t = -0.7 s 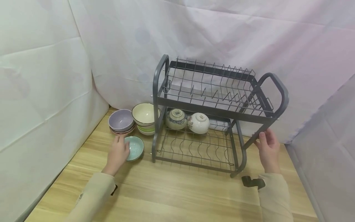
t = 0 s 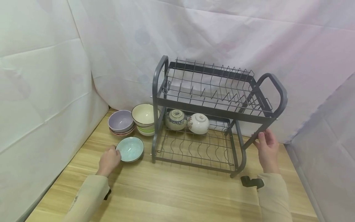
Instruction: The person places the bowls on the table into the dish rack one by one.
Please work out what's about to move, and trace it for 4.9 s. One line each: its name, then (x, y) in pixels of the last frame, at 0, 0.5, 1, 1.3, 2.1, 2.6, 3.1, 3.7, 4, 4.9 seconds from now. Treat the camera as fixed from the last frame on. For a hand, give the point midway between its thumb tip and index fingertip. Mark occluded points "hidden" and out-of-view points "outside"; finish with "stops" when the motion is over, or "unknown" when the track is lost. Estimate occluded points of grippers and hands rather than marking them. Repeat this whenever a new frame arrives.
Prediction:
light blue bowl: (130, 150) (131, 150) (128, 157) (128, 163) (140, 178) (153, 179) (162, 179) (172, 177) (175, 175) (178, 174)
left hand: (114, 151) (115, 148) (115, 149) (118, 152) (134, 164) (146, 165) (155, 166) (165, 163) (168, 161) (170, 160)
right hand: (261, 130) (261, 130) (261, 129) (261, 129) (261, 130) (261, 130) (261, 136) (181, 184) (176, 194) (181, 192)

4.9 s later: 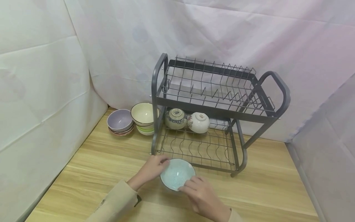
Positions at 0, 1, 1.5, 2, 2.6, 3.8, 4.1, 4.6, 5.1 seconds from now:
light blue bowl: (178, 175) (215, 142) (222, 135) (222, 129) stops
left hand: (170, 160) (153, 142) stops
right hand: (182, 193) (224, 147) (233, 138) (231, 132) (232, 132) (228, 131) unknown

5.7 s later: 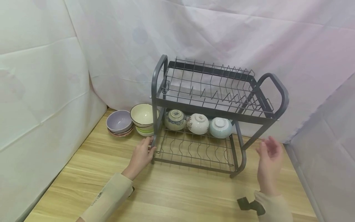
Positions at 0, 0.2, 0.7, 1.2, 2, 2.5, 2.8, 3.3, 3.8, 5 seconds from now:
left hand: (154, 144) (154, 144) (154, 144) (154, 144) (152, 141) (123, 122) (113, 121) (106, 126) (106, 126) (103, 120)
right hand: (265, 140) (271, 134) (262, 131) stops

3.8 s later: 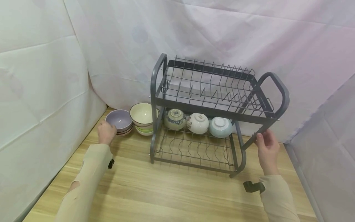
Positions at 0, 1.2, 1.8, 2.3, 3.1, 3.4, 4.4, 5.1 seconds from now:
purple bowl: (119, 120) (118, 120) (114, 121) (122, 135) (141, 158) (149, 165) (167, 172) (169, 174)
left hand: (105, 125) (102, 119) (97, 116) (107, 126) (131, 145) (141, 150) (162, 157) (166, 157)
right hand: (260, 131) (260, 131) (260, 131) (260, 131) (260, 131) (260, 131) (179, 189) (177, 192)

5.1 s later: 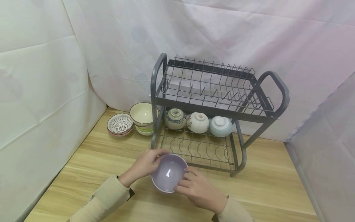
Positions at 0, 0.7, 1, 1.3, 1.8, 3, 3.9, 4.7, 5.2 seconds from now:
purple bowl: (169, 173) (176, 155) (177, 147) (178, 138) (173, 137) (166, 137) stops
left hand: (166, 157) (155, 141) stops
right hand: (177, 192) (180, 172) (183, 159) (184, 145) (178, 141) (167, 143) (167, 144) (217, 149) (276, 138)

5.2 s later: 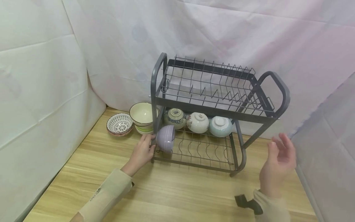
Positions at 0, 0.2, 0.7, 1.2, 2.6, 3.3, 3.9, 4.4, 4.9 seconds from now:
left hand: (154, 142) (153, 142) (154, 143) (154, 142) (110, 126) (107, 130) (104, 126) (102, 124) (99, 122)
right hand: (276, 139) (277, 131) (269, 125) (265, 125) stops

